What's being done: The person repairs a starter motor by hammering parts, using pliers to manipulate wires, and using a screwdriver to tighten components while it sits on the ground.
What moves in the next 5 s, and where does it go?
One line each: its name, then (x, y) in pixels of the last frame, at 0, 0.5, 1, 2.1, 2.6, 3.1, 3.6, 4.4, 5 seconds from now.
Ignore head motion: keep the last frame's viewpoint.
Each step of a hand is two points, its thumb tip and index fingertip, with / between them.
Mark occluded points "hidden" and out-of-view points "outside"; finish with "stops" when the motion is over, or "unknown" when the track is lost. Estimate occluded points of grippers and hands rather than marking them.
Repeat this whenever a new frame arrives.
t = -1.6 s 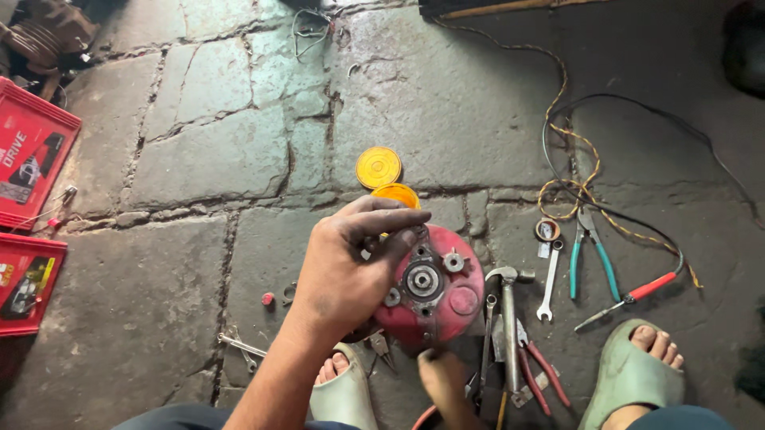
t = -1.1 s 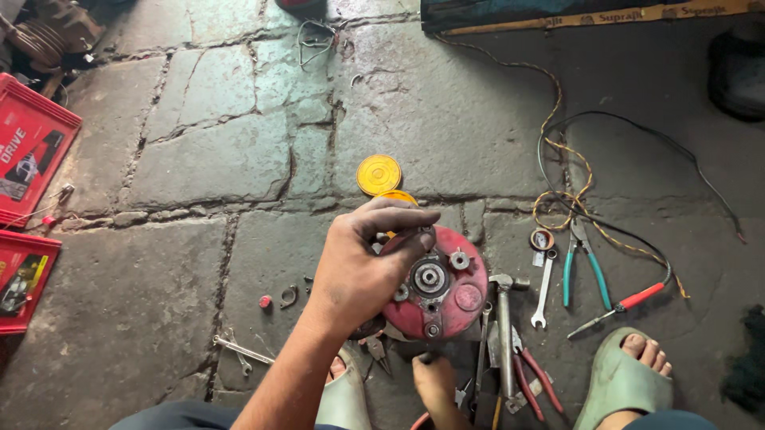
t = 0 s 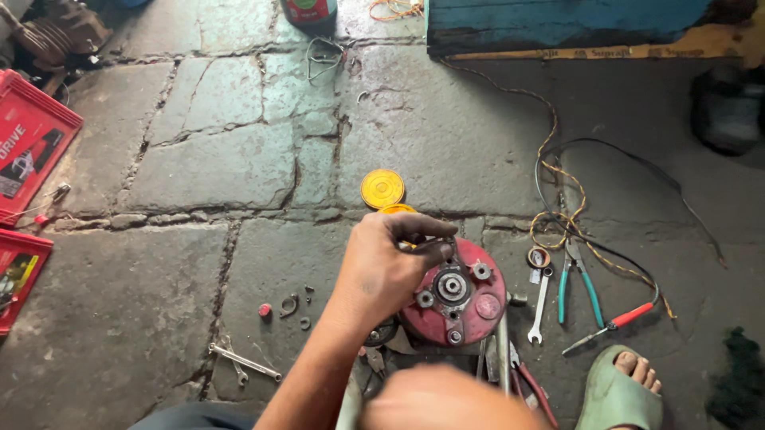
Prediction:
small metal nut: (449, 240) (452, 226) (448, 230) (454, 232) (458, 232) (458, 231) (455, 226) stops
left hand: (449, 251)/(451, 229) (449, 236)/(452, 218) (440, 241)/(440, 228) (454, 245)/(457, 218) (453, 241)/(452, 224) (456, 244)/(453, 230) (452, 233)/(451, 220) (447, 240)/(456, 212) (462, 241)/(456, 223)
right hand: outside (471, 235)/(465, 227) (464, 239)/(457, 229) (489, 239)/(472, 230) (490, 239)/(472, 232) (487, 243)/(471, 234) (485, 235)/(468, 230) (486, 232)/(470, 226) (481, 237)/(462, 227)

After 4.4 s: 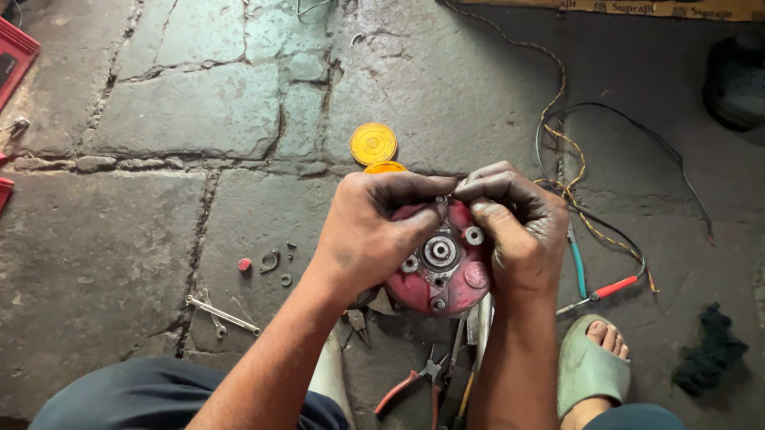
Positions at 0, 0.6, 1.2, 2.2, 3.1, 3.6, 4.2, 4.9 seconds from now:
left hand: (438, 213)/(451, 183) (454, 216)/(449, 196) (440, 212)/(444, 196) (451, 211)/(437, 206) (446, 212)/(439, 203) (444, 211)/(434, 200) stops
right hand: (482, 207)/(465, 199) (476, 213)/(456, 200) (476, 214)/(456, 196) (470, 211)/(453, 191) (473, 209)/(455, 194) (470, 215)/(451, 189) (479, 214)/(456, 198) (476, 215)/(455, 201)

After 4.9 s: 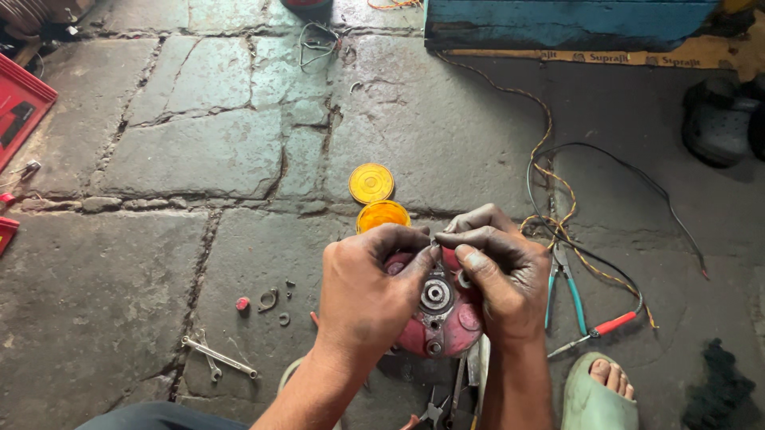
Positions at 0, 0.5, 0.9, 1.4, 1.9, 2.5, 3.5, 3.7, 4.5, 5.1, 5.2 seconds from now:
small metal nut: (434, 241) (433, 244) (431, 241) (419, 226) (425, 228) (414, 227) (440, 253) (439, 250) (440, 253) (439, 245) hidden
left hand: (430, 249)/(425, 237) (436, 251)/(429, 232) (440, 244)/(428, 237) (414, 234)/(420, 217) (420, 235)/(423, 223) (409, 238)/(409, 227) (435, 263)/(429, 243) (435, 262)/(429, 240) (434, 263)/(439, 240) (438, 252)/(434, 243) (436, 252)/(434, 245)
right hand: (465, 253)/(446, 240) (466, 256)/(448, 250) (462, 255)/(441, 236) (465, 250)/(444, 231) (462, 251)/(442, 230) (482, 258)/(463, 236) (469, 263)/(451, 252) (467, 264)/(449, 249) (471, 261)/(455, 252) (468, 268)/(449, 246) (469, 268)/(450, 247)

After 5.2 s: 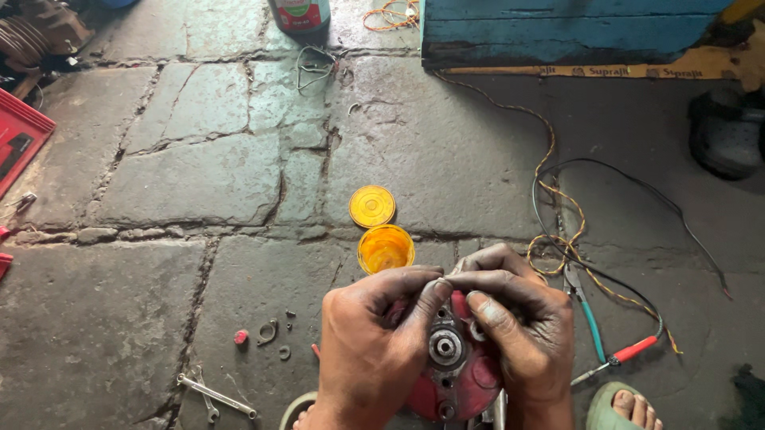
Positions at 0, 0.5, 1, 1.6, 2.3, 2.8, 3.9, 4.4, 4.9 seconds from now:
left hand: (441, 287)/(440, 279) (448, 297)/(442, 277) (451, 304)/(444, 279) (443, 297)/(439, 278) (444, 298)/(450, 274) (452, 299)/(460, 272) (446, 300)/(441, 275) (447, 301)/(436, 283) (437, 298)/(436, 275)
right hand: (478, 304)/(456, 280) (481, 309)/(458, 282) (481, 312)/(456, 287) (476, 301)/(471, 289) (481, 296)/(468, 287) (486, 295)/(475, 284) (485, 296)/(471, 284) (476, 297)/(452, 279) (474, 296)/(454, 288)

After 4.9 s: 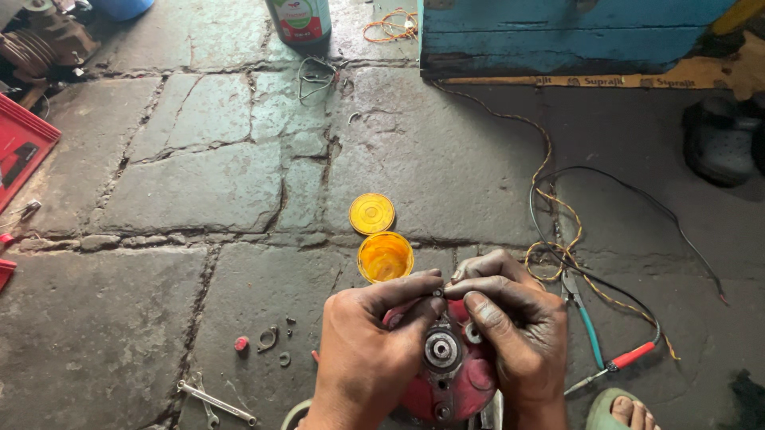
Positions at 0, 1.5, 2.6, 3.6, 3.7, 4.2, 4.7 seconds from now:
small metal nut: (439, 293) hidden (442, 292) (451, 276) (451, 276) hidden hidden
left hand: (436, 303)/(435, 281) (429, 286)/(438, 271) (429, 283)/(440, 267) (429, 277)/(445, 259) (434, 280)/(444, 255) (450, 286)/(435, 269) (453, 273)/(456, 254)
right hand: (473, 301)/(453, 293) (463, 323)/(430, 307) (465, 297)/(441, 281) (433, 221)/(487, 246) (485, 162)/(542, 215) (576, 195)/(633, 237) (518, 222)/(562, 237)

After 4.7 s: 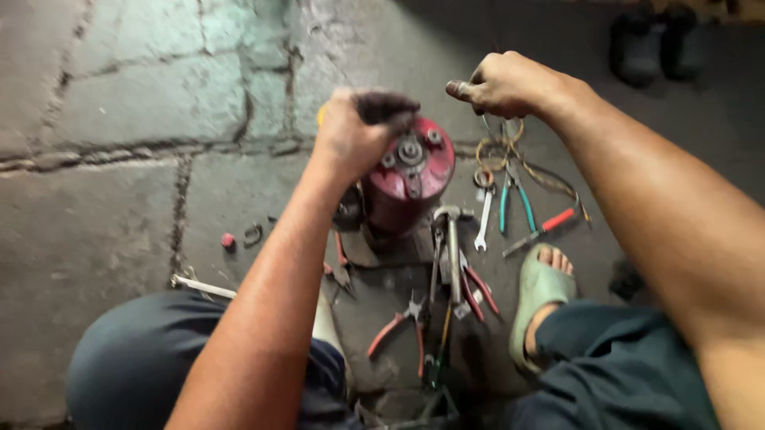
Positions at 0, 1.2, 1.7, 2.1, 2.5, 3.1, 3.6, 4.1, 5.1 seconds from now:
red-handled combination pliers: (470, 279) (466, 263) (529, 22) (437, 90) (431, 102) (478, 56) (455, 79) (423, 101) (421, 108)
left hand: (409, 119)/(410, 105) (401, 112)/(406, 93) (371, 103)/(364, 73) (347, 78)/(356, 78) (331, 70)/(360, 79) (403, 125)/(403, 107) (378, 112)/(379, 72) (363, 116)/(349, 68) (315, 75)/(346, 69)
right hand: (456, 98)/(489, 113) (467, 289)/(480, 262) (550, 97)/(555, 59) (484, 104)/(477, 81) (490, 112)/(480, 81) (518, 93)/(518, 71) (485, 104)/(489, 82) (470, 120)/(471, 92) (464, 125)/(463, 99)

